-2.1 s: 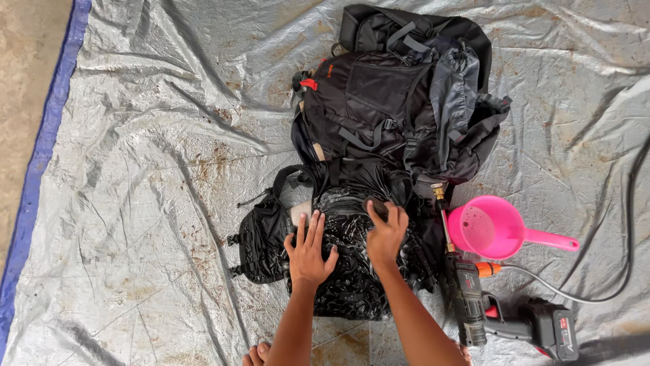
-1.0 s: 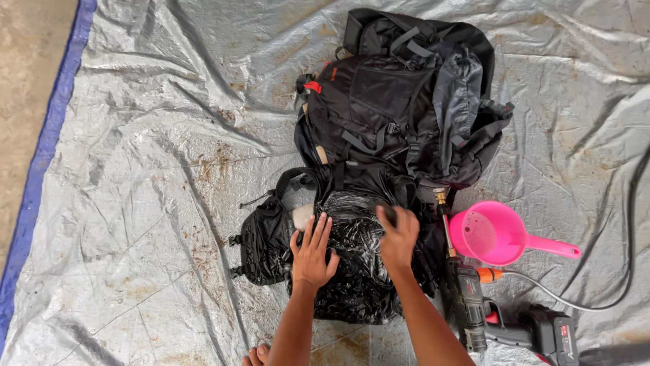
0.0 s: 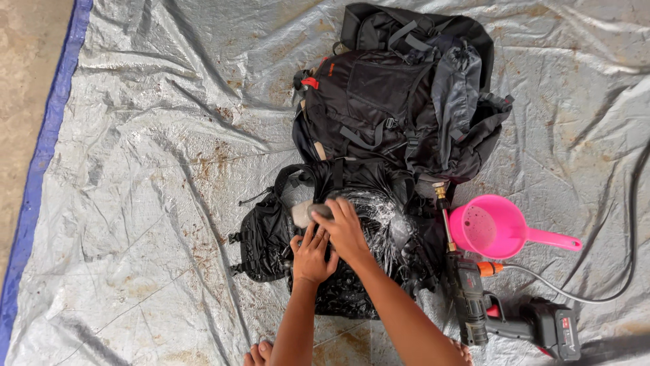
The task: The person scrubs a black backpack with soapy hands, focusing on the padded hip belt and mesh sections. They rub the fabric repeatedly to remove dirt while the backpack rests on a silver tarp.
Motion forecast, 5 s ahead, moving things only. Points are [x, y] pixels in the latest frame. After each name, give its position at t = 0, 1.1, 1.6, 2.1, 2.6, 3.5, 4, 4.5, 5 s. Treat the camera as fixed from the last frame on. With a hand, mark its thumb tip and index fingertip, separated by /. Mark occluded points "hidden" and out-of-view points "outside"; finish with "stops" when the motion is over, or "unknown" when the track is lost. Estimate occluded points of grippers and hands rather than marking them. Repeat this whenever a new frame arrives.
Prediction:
small dark scrub brush: [321, 212] [373, 216] [390, 222] [384, 209] [336, 203] [382, 216] [396, 228] [391, 223] [393, 221]
left hand: [331, 246]/[329, 227] [330, 245]/[331, 223] [330, 245]/[330, 223] [330, 244]/[330, 222] [330, 244]/[331, 223] [331, 244]/[332, 221] [331, 243]/[331, 221] [345, 202]/[344, 198] [355, 238]/[353, 230]
right hand: [331, 212]/[323, 195] [372, 223]/[362, 207] [390, 236]/[384, 212] [380, 217]/[373, 196] [339, 216]/[324, 199] [380, 227]/[373, 205] [399, 239]/[389, 218] [394, 236]/[393, 218] [392, 235]/[395, 219]

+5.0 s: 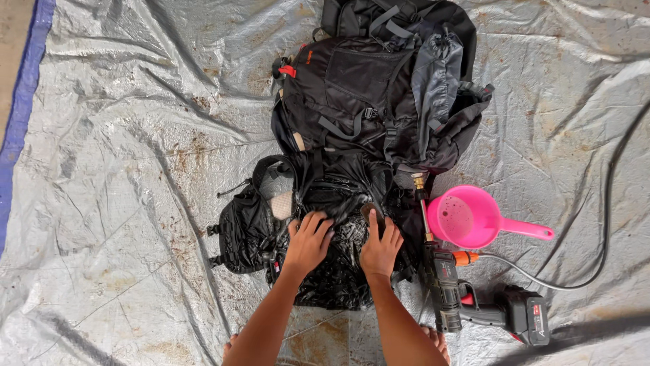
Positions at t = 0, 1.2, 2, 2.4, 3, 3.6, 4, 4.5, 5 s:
small dark scrub brush: [372, 213] [348, 217] [326, 220] [316, 218] [325, 209] [324, 205] [338, 201] [337, 209] [327, 219]
left hand: [333, 231]/[331, 223] [332, 256]/[330, 235] [330, 256]/[328, 239] [330, 256]/[324, 243] [328, 255]/[325, 237] [329, 256]/[323, 238] [328, 255]/[325, 232] [327, 254]/[325, 231] [327, 253]/[321, 238]
right hand: [370, 228]/[373, 211] [367, 228]/[349, 208] [332, 236]/[314, 214] [317, 232]/[307, 216] [325, 220]/[313, 204] [319, 220]/[314, 200] [332, 216]/[332, 195] [330, 221]/[329, 204] [320, 228]/[321, 213]

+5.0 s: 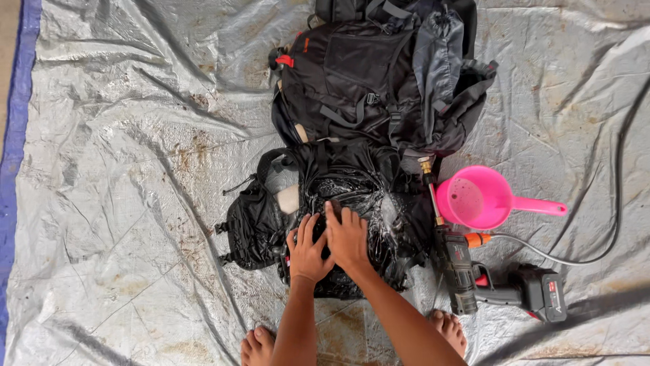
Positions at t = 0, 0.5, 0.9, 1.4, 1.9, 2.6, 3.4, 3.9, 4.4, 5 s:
small dark scrub brush: [334, 209] [335, 208] [326, 208] [331, 214] [334, 212] [356, 213] [325, 190] [324, 187] [323, 191] [375, 190]
left hand: [336, 243]/[330, 228] [336, 245]/[329, 235] [333, 244]/[323, 220] [334, 243]/[323, 224] [334, 242]/[323, 224] [333, 243]/[325, 220] [333, 241]/[325, 213] [332, 241]/[325, 213] [332, 243]/[327, 218] [335, 241]/[330, 219]
right hand: [328, 219]/[328, 203] [328, 223]/[328, 201] [320, 219]/[319, 203] [325, 224]/[322, 210] [332, 218]/[328, 203] [358, 221]/[343, 208] [326, 197]/[314, 181] [325, 201]/[313, 186] [324, 202]/[312, 190] [374, 197]/[375, 176]

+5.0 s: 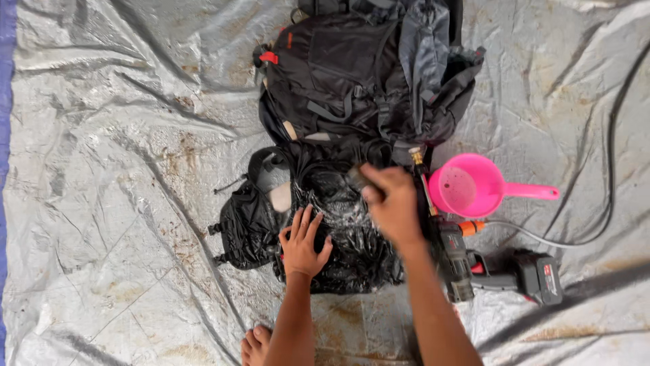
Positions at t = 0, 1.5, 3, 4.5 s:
small dark scrub brush: [365, 183] [319, 186] [335, 173] [351, 212]
left hand: [328, 236]/[322, 214] [326, 238]/[318, 218] [327, 236]/[318, 220] [322, 259]/[303, 251]
right hand: [364, 191]/[364, 169] [317, 201]/[313, 182] [333, 183]/[327, 168] [348, 228]/[354, 207]

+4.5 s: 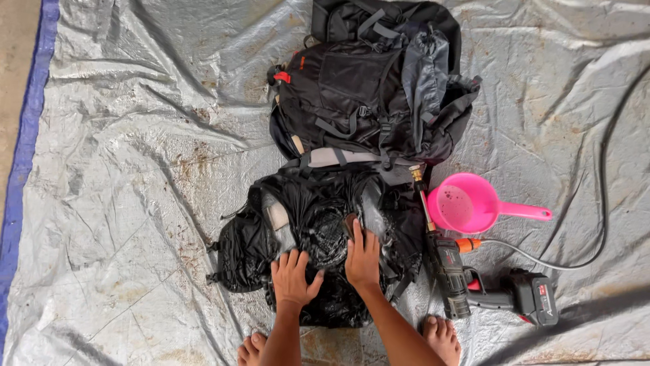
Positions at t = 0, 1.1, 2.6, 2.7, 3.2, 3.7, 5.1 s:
small dark scrub brush: [352, 225] [362, 223] [347, 187] [349, 202] [344, 188] [338, 188] [356, 230]
left hand: [323, 269]/[305, 261] [348, 219]/[347, 194] [339, 230]/[336, 206] [340, 230]/[337, 206] stops
right hand: [349, 241]/[355, 221] [356, 235]/[367, 217] [338, 192]/[340, 170] [340, 214]/[341, 190] [334, 199]/[334, 176] [331, 197]/[330, 177] [348, 237]/[348, 217]

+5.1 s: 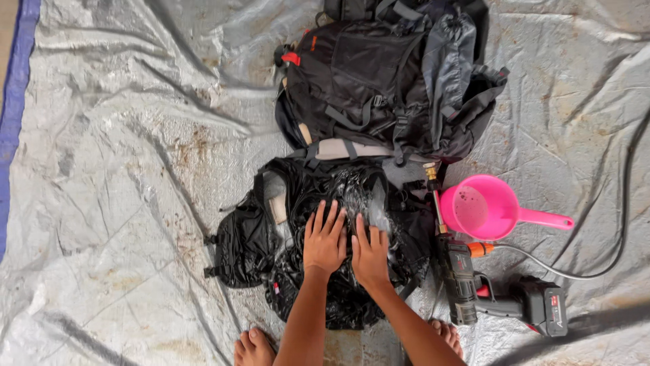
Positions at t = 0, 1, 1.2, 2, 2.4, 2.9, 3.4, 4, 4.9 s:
small dark scrub brush: [365, 230] [359, 203] [359, 206] [360, 193] [358, 183] [363, 214] [361, 224] [359, 219] [359, 219]
right hand: [356, 237]/[357, 215] [349, 211]/[353, 193] [351, 214]/[351, 195] [351, 200]/[352, 182] [352, 192]/[349, 175] [355, 220]/[355, 202] [354, 234]/[353, 215] [353, 227]/[351, 209] [351, 229]/[353, 209]

